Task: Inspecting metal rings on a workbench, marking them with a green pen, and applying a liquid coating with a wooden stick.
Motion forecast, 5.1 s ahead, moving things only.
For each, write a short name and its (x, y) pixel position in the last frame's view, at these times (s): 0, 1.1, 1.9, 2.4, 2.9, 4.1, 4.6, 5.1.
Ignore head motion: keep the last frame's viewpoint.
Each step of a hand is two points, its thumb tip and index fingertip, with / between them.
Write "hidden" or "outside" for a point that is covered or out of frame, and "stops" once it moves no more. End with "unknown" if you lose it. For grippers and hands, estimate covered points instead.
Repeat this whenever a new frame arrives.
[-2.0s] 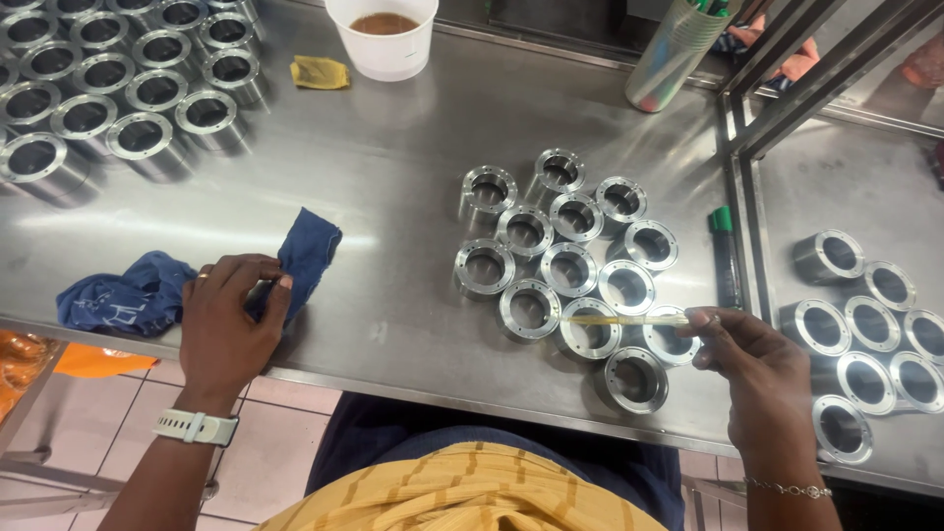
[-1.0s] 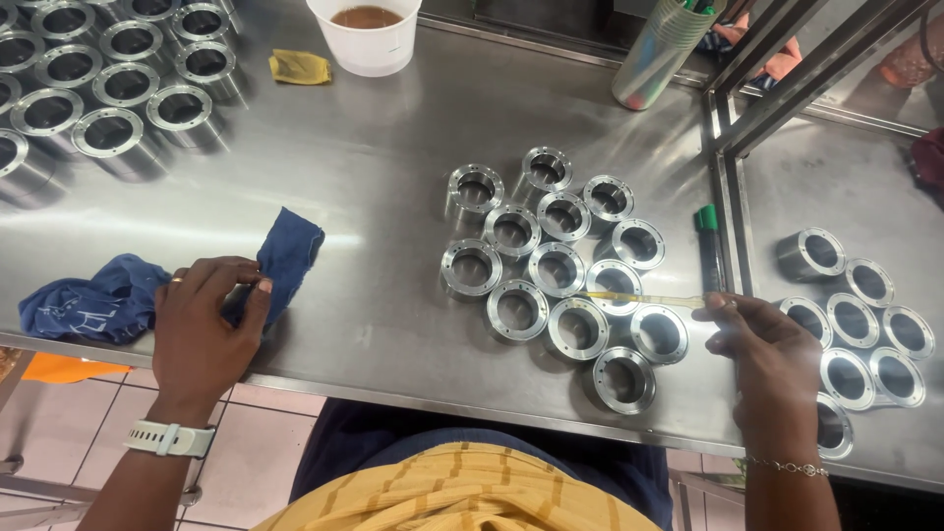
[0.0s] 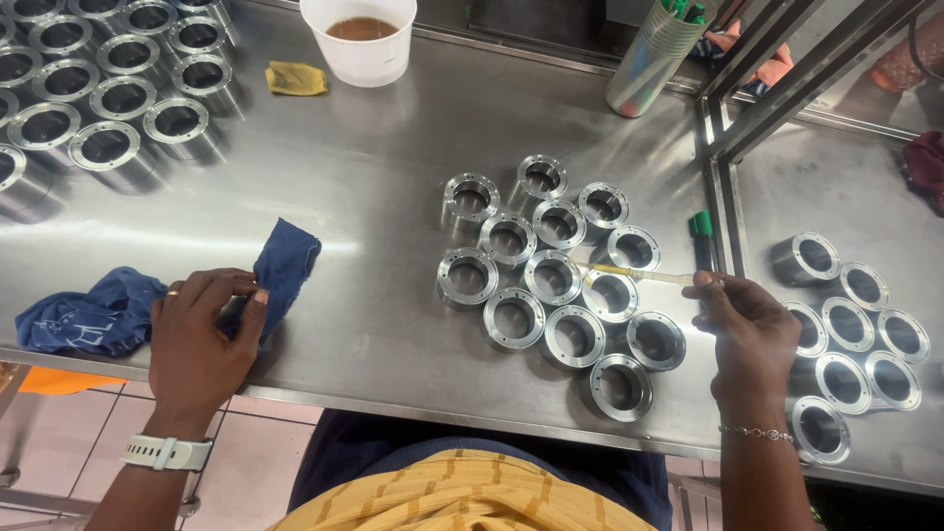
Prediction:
thin translucent applicator stick with yellow tip: (643, 274) (606, 274) (636, 256) (659, 238) (628, 220) (610, 201) (621, 190) (618, 170)
left hand: (263, 298)/(254, 295) (260, 299)/(252, 293) (504, 217)/(493, 165) (499, 225)/(494, 176) stops
right hand: (704, 278)/(701, 279) (672, 277)/(668, 274) (692, 258)/(691, 260) (716, 247)/(714, 247) (690, 224)/(689, 227) (667, 201)/(665, 203) (674, 188)/(672, 193) (674, 167)/(674, 173)

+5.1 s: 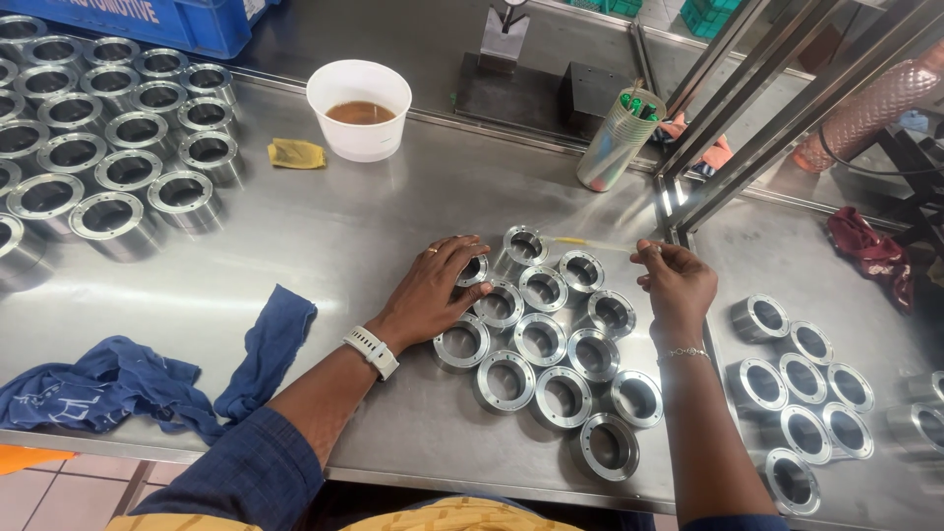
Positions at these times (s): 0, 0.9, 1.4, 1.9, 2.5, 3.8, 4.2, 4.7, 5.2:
thin translucent applicator stick with yellow tip: (594, 243) (567, 241) (636, 267) (640, 280) (617, 280) (658, 320) (683, 326) (690, 335) (690, 344)
right hand: (642, 242)/(642, 247) (607, 238)/(606, 241) (684, 271)/(682, 273) (695, 287)/(692, 288) (665, 282)/(662, 285) (711, 328)/(707, 327) (739, 340)/(736, 338) (748, 348)/(748, 349) (750, 357)/(749, 357)

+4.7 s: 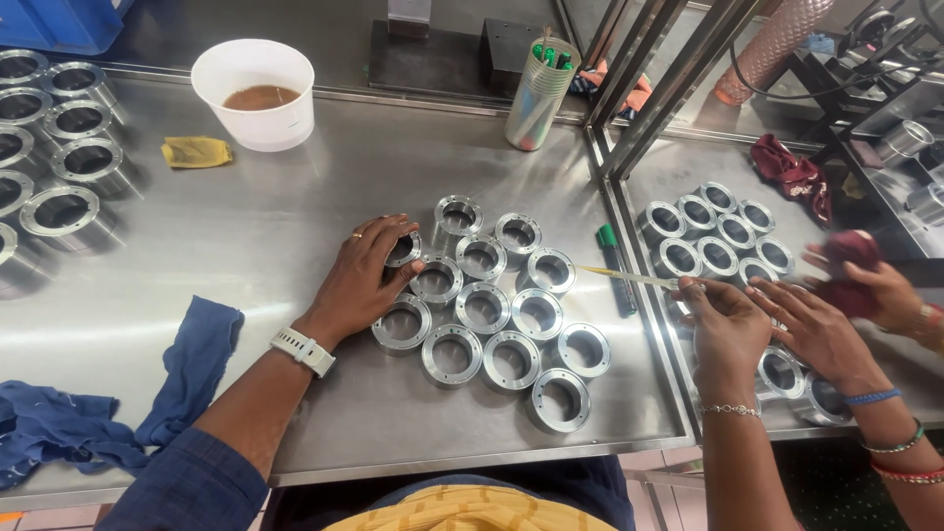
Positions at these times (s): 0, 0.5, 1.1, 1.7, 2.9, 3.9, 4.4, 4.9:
thin translucent applicator stick with yellow tip: (630, 277) (631, 286) (615, 298) (626, 320) (603, 331) (608, 358) (567, 342) (564, 341)
right hand: (684, 281)/(685, 282) (686, 290)/(686, 289) (671, 300)/(674, 299) (684, 324)/(687, 325) (662, 330)/(663, 328) (669, 358)/(668, 353) (627, 340)/(628, 337) (626, 339)/(625, 338)

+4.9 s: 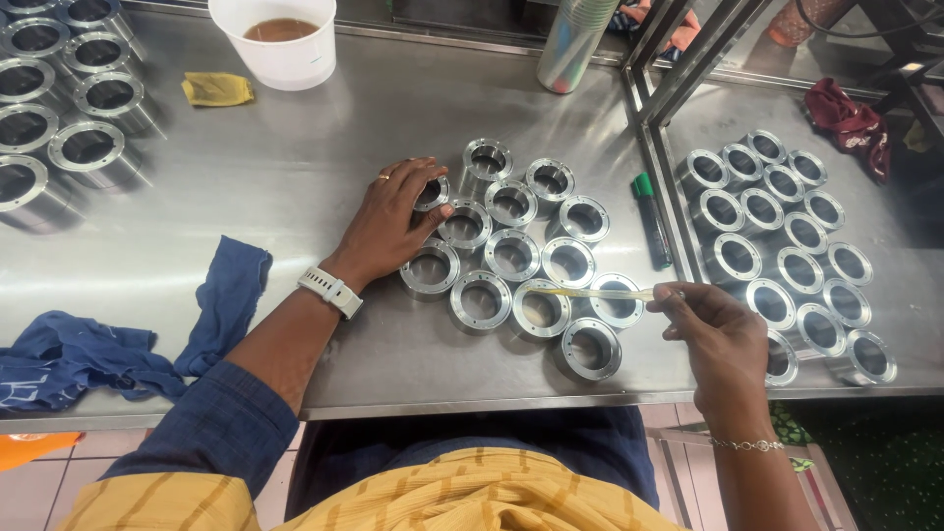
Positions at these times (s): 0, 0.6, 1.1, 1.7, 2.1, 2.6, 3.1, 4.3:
thin translucent applicator stick with yellow tip: (596, 294) (609, 327) (671, 329) (682, 327) (682, 313) (690, 302) (698, 293) (718, 325)
right hand: (664, 292)/(663, 291) (675, 325)/(678, 318) (737, 330)/(735, 331) (750, 330)/(750, 331) (747, 317)/(747, 314) (755, 311)/(755, 308) (765, 302)/(766, 300) (794, 335)/(793, 335)

